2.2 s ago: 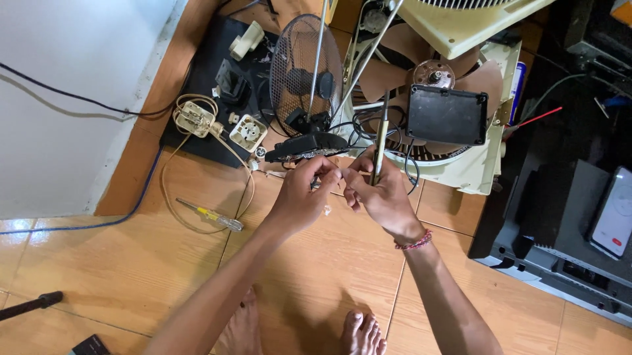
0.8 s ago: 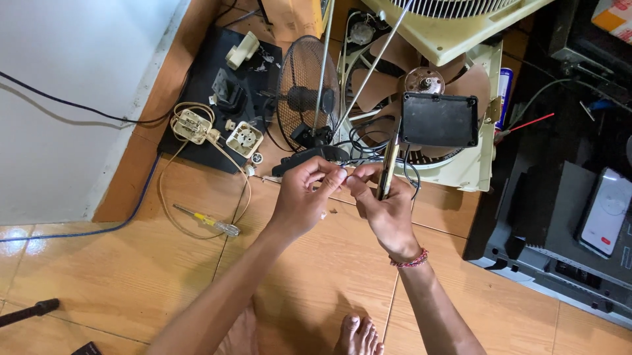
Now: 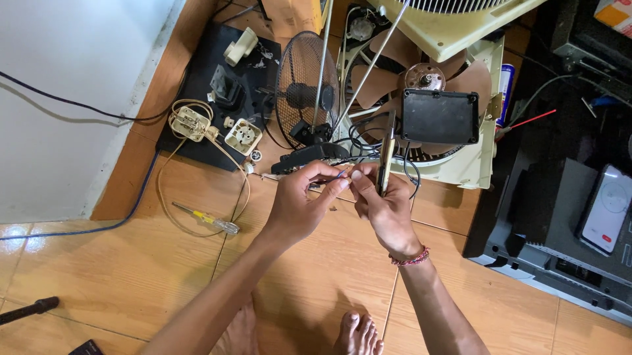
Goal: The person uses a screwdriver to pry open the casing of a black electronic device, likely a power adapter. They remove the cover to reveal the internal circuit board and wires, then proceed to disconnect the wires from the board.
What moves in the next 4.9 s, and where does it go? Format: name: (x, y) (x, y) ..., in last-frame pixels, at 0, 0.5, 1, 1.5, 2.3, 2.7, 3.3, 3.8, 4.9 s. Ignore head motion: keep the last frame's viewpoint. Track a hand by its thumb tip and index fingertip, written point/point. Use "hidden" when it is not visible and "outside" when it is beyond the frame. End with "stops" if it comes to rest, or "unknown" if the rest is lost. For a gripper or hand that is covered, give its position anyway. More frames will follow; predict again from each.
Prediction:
cream utility knife: (386, 158) (396, 150) (392, 151) (383, 158) (370, 154) (342, 163) (335, 169) (333, 182) hidden
black TV antenna with mesh dish and rods: (310, 125) (310, 125) (310, 125) (310, 125) (310, 125) (310, 125) (310, 125) (310, 125) (306, 142)
black cable: (346, 175) (338, 169) (342, 177) (348, 182) (335, 176) (326, 172) (314, 170) (320, 182) (275, 178)
left hand: (343, 182)/(343, 176) (341, 177)/(342, 179) (339, 181)/(344, 182) (339, 183)/(347, 190) (334, 181)/(338, 187) (325, 177)/(327, 182) (311, 176)/(314, 179) (319, 189)/(321, 191) (276, 180)/(280, 177)
right hand: (359, 174)/(352, 176) (371, 166)/(360, 175) (371, 165)/(359, 180) (362, 170)/(353, 180) (372, 166)/(360, 157) (350, 183)/(336, 171) (341, 195)/(327, 175) (341, 202)/(327, 190) (308, 183)/(303, 157)

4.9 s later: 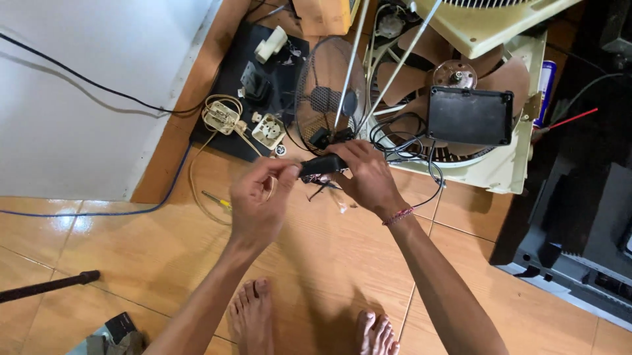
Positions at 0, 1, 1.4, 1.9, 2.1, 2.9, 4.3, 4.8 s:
black TV antenna with mesh dish and rods: (327, 133) (418, 83) (416, 98) (407, 120) (402, 118) (412, 120) outside outside
black cable: (294, 168) (297, 183) (398, 226) (398, 226) (398, 226) (398, 226) (414, 105) (395, 116)
left hand: (296, 169)/(300, 166) (232, 219)/(224, 214) (213, 156)/(207, 162) (393, 170)/(397, 150) (381, 170)/(374, 152) (379, 184)/(369, 158) (412, 92)/(403, 96) (371, 153)/(376, 130)
right hand: (327, 176)/(323, 150) (478, 124)/(486, 85) (452, 133)/(462, 105) (450, 154)/(458, 122) (435, 162)/(444, 128) (441, 148)/(455, 117) (491, 85)/(497, 51) (394, 141)/(423, 101)

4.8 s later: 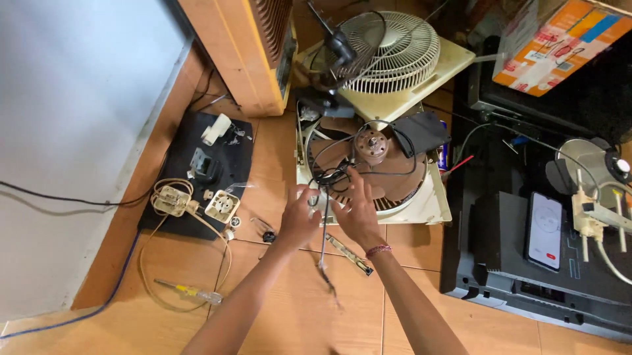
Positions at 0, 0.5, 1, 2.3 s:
black cable: (331, 179) (325, 185) (329, 202) (335, 214)
left hand: (318, 213)/(318, 192) (306, 209)/(307, 198) (318, 224)/(295, 190) (321, 240)/(324, 234)
right hand: (334, 199)/(350, 165) (330, 194)/(333, 195) (342, 204)/(337, 202) (315, 239)/(309, 231)

